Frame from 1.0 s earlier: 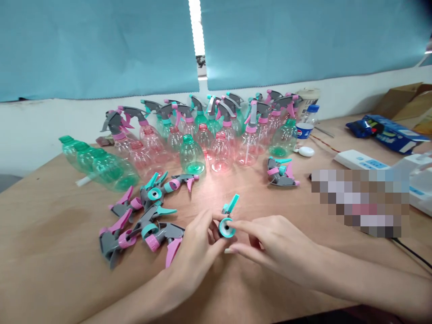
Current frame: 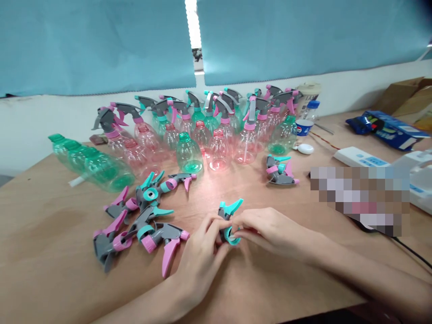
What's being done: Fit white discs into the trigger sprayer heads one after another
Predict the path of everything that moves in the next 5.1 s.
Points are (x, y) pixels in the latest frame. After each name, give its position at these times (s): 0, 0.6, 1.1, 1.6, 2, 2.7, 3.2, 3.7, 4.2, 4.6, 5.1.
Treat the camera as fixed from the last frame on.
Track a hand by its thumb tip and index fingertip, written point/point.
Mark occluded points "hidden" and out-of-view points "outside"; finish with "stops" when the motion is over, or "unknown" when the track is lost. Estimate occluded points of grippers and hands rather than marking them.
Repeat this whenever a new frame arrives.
small white disc: (234, 234) (238, 236) (240, 238) (242, 202) (240, 212) (241, 204) (238, 225) (237, 226) (236, 225) (236, 223) (233, 223)
left hand: (226, 240)/(235, 234) (231, 245)/(239, 238) (231, 238)/(234, 228) (233, 239)/(234, 229) (235, 237)/(234, 228) (236, 234)/(233, 223) (239, 234)/(240, 222) (240, 236)/(242, 224) (240, 234)/(242, 223) (238, 234)/(240, 225) (231, 232)/(233, 230)
right hand: (237, 235)/(233, 235) (241, 230)/(241, 236) (244, 225)/(249, 238) (243, 196)/(243, 198) (239, 210)/(245, 210) (240, 207)/(244, 209) (238, 222)/(247, 226) (240, 214)/(244, 216) (245, 229)/(245, 224) (249, 218)/(252, 227) (244, 223)/(240, 236)

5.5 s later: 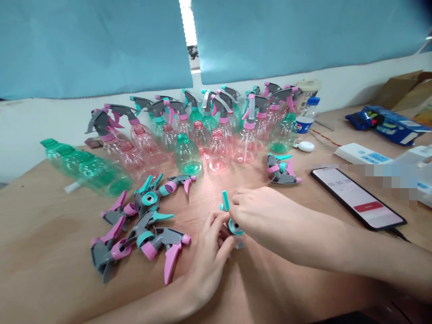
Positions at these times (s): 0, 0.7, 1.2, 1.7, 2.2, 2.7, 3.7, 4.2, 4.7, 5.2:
teal and grey trigger sprayer head: (232, 222) (228, 222) (227, 221) (226, 222) (227, 221) (241, 222) (308, 193) (287, 194) (287, 193) (300, 193)
small white disc: (236, 226) hidden hidden hidden hidden hidden (316, 197) (286, 195) hidden hidden
left hand: (235, 237)/(240, 227) (235, 232)/(238, 221) (233, 229)/(237, 217) (231, 233)/(238, 218) (235, 230)/(238, 215) (243, 232)/(248, 206) (261, 207)/(267, 206) (175, 229)/(186, 222) (146, 261)/(170, 231) (161, 247)/(173, 236)
right hand: (249, 225)/(245, 237) (242, 217)/(243, 227) (242, 223)/(242, 234) (243, 223)/(236, 229) (245, 219)/(243, 226) (256, 236)/(247, 228) (318, 206)/(306, 199) (280, 202)/(283, 196) (269, 193)/(281, 184) (226, 253)/(216, 223)

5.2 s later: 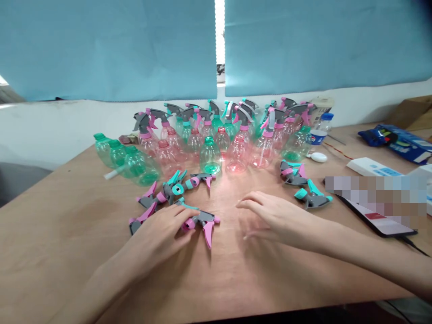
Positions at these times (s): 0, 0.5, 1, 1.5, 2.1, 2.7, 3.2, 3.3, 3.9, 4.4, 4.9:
pink and grey trigger sprayer head: (202, 220) (247, 224) (273, 207) (271, 213) (263, 215) (258, 201) (262, 207) (262, 206) (263, 209) (264, 207) (266, 211)
small white disc: hidden (244, 218) (277, 207) (275, 206) (267, 209) (268, 209) (269, 208) (268, 207) (270, 209) (270, 208) (271, 214)
left hand: (192, 225)/(201, 219) (247, 223)/(261, 210) (280, 215)/(282, 206) (250, 192)/(256, 197) (272, 222)/(268, 206) (269, 211)/(267, 198) (270, 219)/(271, 205) (267, 215)/(271, 206) (271, 219)/(272, 205) (269, 216)/(273, 203) (271, 220)/(274, 208)
right hand: (248, 237)/(239, 211) (250, 244)/(239, 206) (273, 213)/(269, 203) (269, 214)/(259, 198) (265, 225)/(260, 185) (276, 244)/(271, 196) (279, 240)/(273, 205) (279, 240)/(275, 205) (275, 231)/(274, 204) (272, 221)/(273, 206) (271, 223)/(271, 212)

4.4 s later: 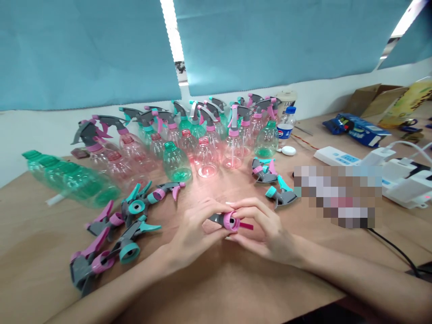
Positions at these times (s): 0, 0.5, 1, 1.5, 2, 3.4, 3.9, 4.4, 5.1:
pink and grey trigger sprayer head: (227, 221) (229, 226) (228, 226) (229, 225) (226, 217) (226, 225) (221, 228) (222, 223) (223, 223)
small white disc: (232, 221) (233, 229) (233, 227) (234, 226) (234, 223) (242, 208) (233, 213) (223, 218) (226, 220)
left hand: (233, 230)/(235, 215) (235, 235)/(236, 222) (233, 235)/(235, 221) (234, 234)/(235, 221) (229, 225)/(229, 212) (231, 233)/(231, 222) (231, 231)/(227, 219) (229, 227)/(226, 215) (230, 229)/(230, 217)
right hand: (235, 237)/(233, 220) (235, 239)/(232, 227) (241, 226)/(233, 225) (240, 223)/(234, 223) (243, 222)/(238, 224) (241, 208)/(239, 197) (222, 218)/(216, 227) (227, 209)/(222, 224) (235, 210)/(239, 219)

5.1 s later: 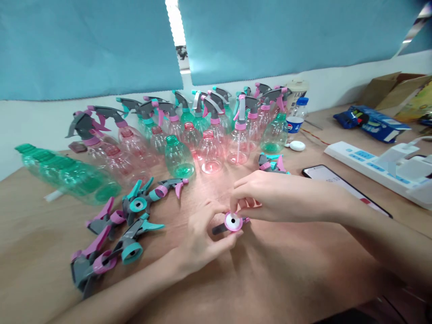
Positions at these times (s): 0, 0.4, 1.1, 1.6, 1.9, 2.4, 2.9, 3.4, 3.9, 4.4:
pink and grey trigger sprayer head: (230, 224) (231, 226) (231, 225) (222, 218) (219, 213) (223, 215) (225, 219) (230, 210) (263, 178) (258, 187)
small white disc: (234, 221) (233, 224) (233, 223) (227, 215) (223, 211) (227, 213) (229, 211) (232, 209) (266, 177) hidden
left hand: (238, 230)/(238, 218) (239, 233)/(241, 221) (242, 233)/(239, 227) (227, 225)/(234, 219) (225, 218)/(231, 200) (230, 220)/(232, 206) (231, 224)/(235, 219) (236, 215)/(234, 205) (273, 183)/(264, 177) (214, 204)/(214, 199)
right hand: (244, 210)/(248, 220) (244, 217)/(244, 225) (241, 222)/(245, 229) (240, 208)/(242, 214) (229, 202)/(239, 207) (238, 208)/(242, 214) (236, 212)/(234, 221) (310, 212)/(296, 212) (340, 213)/(320, 207) (284, 217)/(277, 224)

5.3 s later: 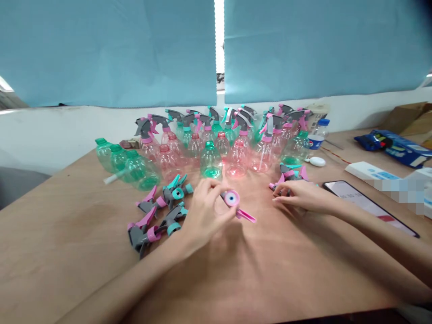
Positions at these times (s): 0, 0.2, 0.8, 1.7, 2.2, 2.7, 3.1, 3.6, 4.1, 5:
pink and grey trigger sprayer head: (232, 202) (240, 219) (224, 214) (228, 214) (228, 215) (228, 216) (229, 216) (230, 216) (225, 212) (225, 211)
small white disc: (231, 198) (240, 217) (226, 215) (230, 213) (230, 214) (231, 217) (232, 216) (234, 218) (233, 214) (235, 221)
left hand: (234, 203)/(234, 194) (244, 223)/(242, 214) (237, 217)/(227, 211) (234, 219)/(232, 209) (236, 220)/(231, 214) (239, 223)/(232, 216) (238, 222)/(232, 217) (237, 223)/(232, 219) (236, 218)/(230, 211) (234, 216)/(229, 209)
right hand: (275, 200)/(276, 199) (273, 196)/(275, 194) (244, 232)/(250, 232) (237, 218)/(241, 223) (235, 223)/(239, 221) (236, 222)/(240, 218) (235, 219)/(238, 222) (239, 216)/(236, 218) (246, 212)/(246, 218) (237, 222)/(241, 220)

